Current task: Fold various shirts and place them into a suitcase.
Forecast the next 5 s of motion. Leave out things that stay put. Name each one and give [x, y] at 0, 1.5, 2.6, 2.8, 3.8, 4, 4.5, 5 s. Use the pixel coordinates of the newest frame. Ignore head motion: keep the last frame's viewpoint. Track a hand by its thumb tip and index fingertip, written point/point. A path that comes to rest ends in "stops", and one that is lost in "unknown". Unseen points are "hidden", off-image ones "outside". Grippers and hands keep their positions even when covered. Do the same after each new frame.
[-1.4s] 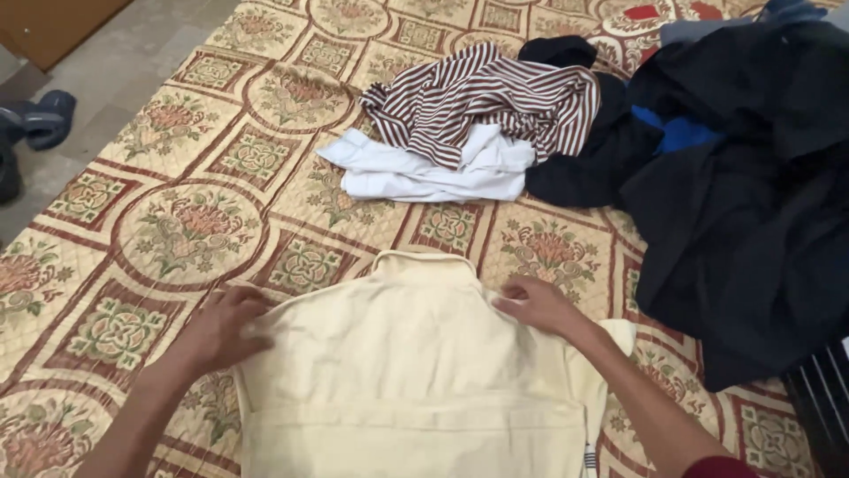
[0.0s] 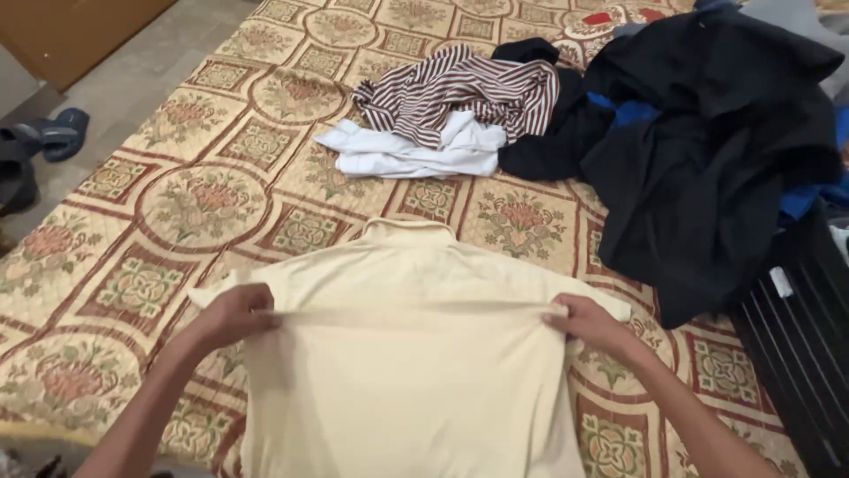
cream polo shirt with dark stripes: [409, 358] [407, 361] [398, 352] [401, 353] [373, 356] [384, 353] [387, 354] [401, 353]
left hand: [279, 321]/[269, 313] [213, 326]/[193, 331] [214, 324]/[214, 299] [298, 347]/[301, 301] [233, 271]/[224, 277] [295, 279]/[284, 274] [366, 341]/[361, 296] [492, 325]/[499, 305]
right hand: [544, 320]/[549, 324] [360, 366]/[358, 337] [277, 319]/[281, 285] [364, 303]/[370, 292] [224, 376]/[245, 369] [277, 377]/[281, 374] [452, 373]/[453, 358] [554, 325]/[566, 320]

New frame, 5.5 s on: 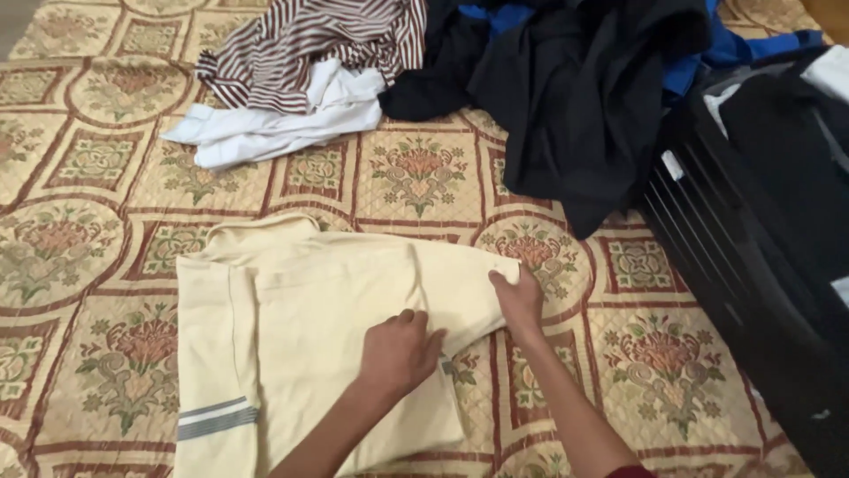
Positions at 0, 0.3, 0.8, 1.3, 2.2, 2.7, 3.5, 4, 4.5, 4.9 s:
cream polo shirt with dark stripes: [325, 352] [323, 351] [323, 350] [303, 358] [243, 379] [249, 367] [267, 333] [256, 339] [365, 289] [472, 327]
left hand: [436, 333]/[429, 327] [435, 320]/[427, 320] [409, 260]/[428, 249] [305, 272]/[312, 255] [215, 360]/[251, 328] outside/[201, 461] [197, 336]/[161, 308] [202, 338]/[146, 328] [287, 272]/[288, 256] [419, 311]/[408, 283]
right hand: [495, 273]/[502, 266] [495, 280]/[500, 272] [498, 279]/[508, 266] [335, 321]/[354, 300] [244, 437]/[266, 411] [353, 430]/[322, 417] [324, 302]/[348, 266] [292, 315]/[327, 268] [433, 279]/[449, 266] [528, 339]/[545, 325]

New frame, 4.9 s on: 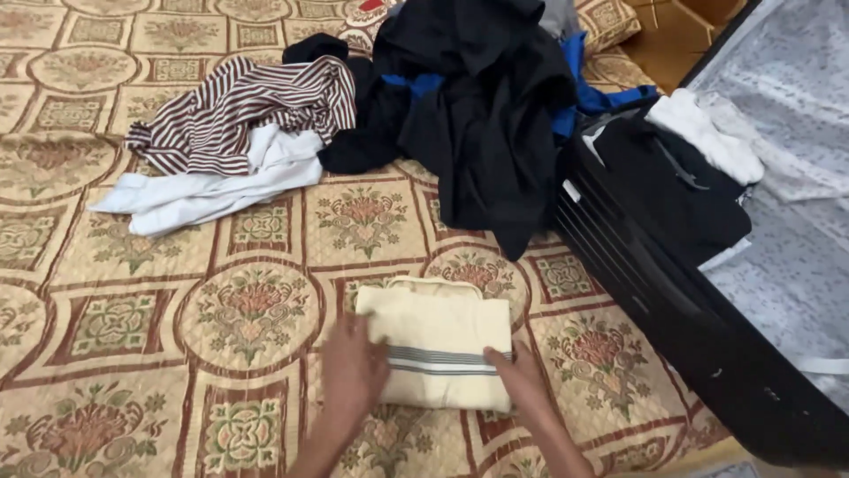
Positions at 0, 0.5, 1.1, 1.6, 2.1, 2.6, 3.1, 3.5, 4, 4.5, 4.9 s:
cream polo shirt with dark stripes: [435, 348] [353, 345] [346, 397] [344, 399] [343, 396] [348, 396] [324, 391] [324, 365] [595, 234] [825, 232] outside
left hand: [385, 339]/[370, 316] [317, 336]/[337, 330] [278, 377]/[272, 352] [292, 391]/[308, 351] [286, 455]/[312, 416] [298, 373]/[274, 379] [239, 395]/[216, 420] [249, 352]/[241, 364] [510, 163]/[484, 178] [736, 154]/[703, 156] [812, 236]/[791, 216]
right hand: [486, 350]/[498, 337] [325, 386]/[336, 355] [411, 344]/[425, 329] [412, 344]/[419, 349] [407, 350]/[419, 344] [403, 339]/[408, 333] [376, 314]/[396, 302] [382, 323]/[405, 338] [644, 245]/[643, 246] outside/[840, 281] outside

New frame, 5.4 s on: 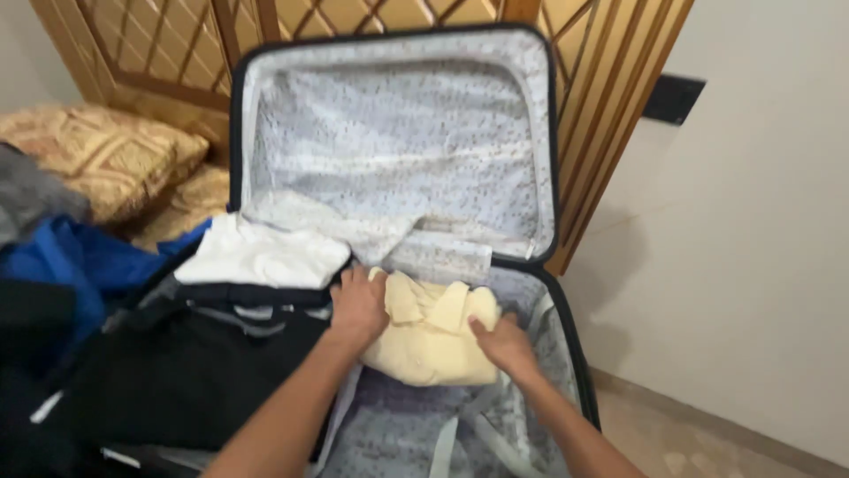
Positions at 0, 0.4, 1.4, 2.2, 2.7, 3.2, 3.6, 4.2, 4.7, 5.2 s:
cream polo shirt with dark stripes: [431, 329] [435, 326] [399, 425] [397, 421] [401, 389] [401, 389] [401, 389] [401, 389] [401, 389] hidden
black short-sleeved collared shirt: [29, 358] [29, 358] [29, 358] [29, 358] [29, 358] [29, 358] outside hidden hidden hidden
left hand: [378, 306]/[382, 274] [365, 352]/[352, 306] [357, 369]/[345, 323] [340, 384]/[332, 316] outside outside outside outside unknown
right hand: [474, 317]/[502, 325] [397, 387]/[385, 327] [427, 385]/[449, 344] [382, 426]/[367, 402] [62, 468]/[71, 443] outside outside outside outside outside

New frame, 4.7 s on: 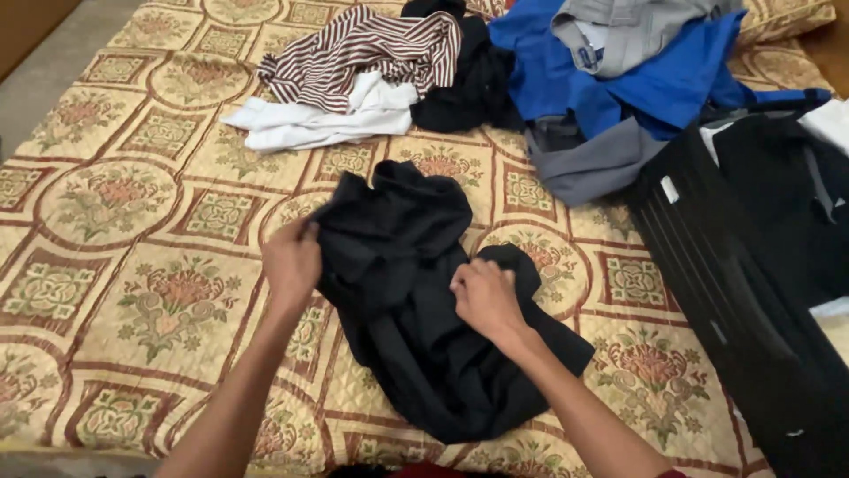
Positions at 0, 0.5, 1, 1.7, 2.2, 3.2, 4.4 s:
black short-sleeved collared shirt: [424, 305] [401, 317] [401, 347] [363, 305] [398, 239] [405, 274] [400, 124]
left hand: [315, 227]/[313, 226] [335, 267]/[311, 243] [272, 322]/[277, 319] [251, 256]/[246, 252] [350, 261]/[328, 222] [248, 219]/[252, 234] [271, 193]/[260, 185]
right hand: [456, 288]/[457, 288] [417, 316]/[418, 311] [456, 338]/[458, 345] [471, 232]/[475, 243] [460, 247]/[496, 203] [531, 211]/[530, 219] [494, 200]/[512, 167]

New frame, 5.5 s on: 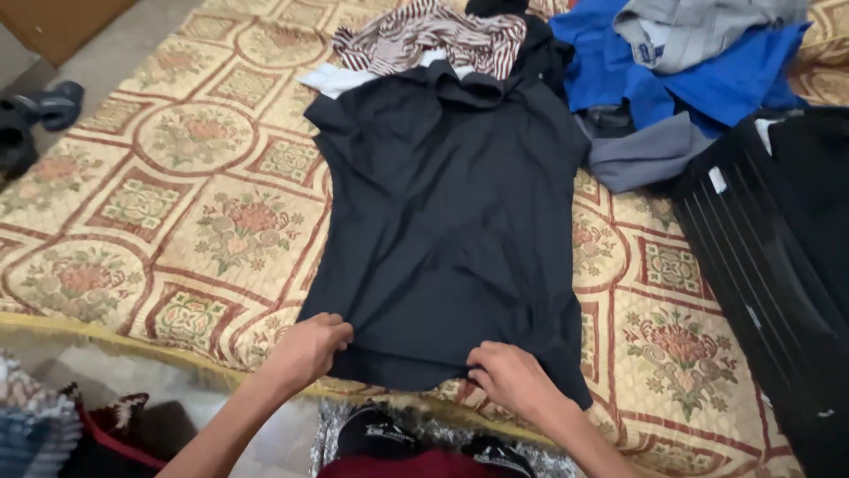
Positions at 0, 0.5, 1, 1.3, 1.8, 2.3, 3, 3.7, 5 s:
black short-sleeved collared shirt: [448, 232] [442, 251] [434, 251] [430, 246] [410, 253] [405, 236] [426, 184] [422, 234] [428, 209]
left hand: [333, 343]/[343, 342] [333, 273]/[319, 259] [303, 221]/[292, 204] [333, 215]/[319, 185] [371, 183]/[367, 175] [289, 175]/[265, 151] [331, 140]/[311, 126] [303, 305]/[291, 279] [316, 152]/[318, 154]
right hand: [472, 375]/[474, 364] [486, 295]/[493, 273] [575, 255]/[564, 242] [531, 217]/[555, 208] [568, 225]/[553, 215] [526, 177]/[543, 157] [518, 131]/[526, 122] [529, 300]/[543, 285] [553, 185]/[553, 188]

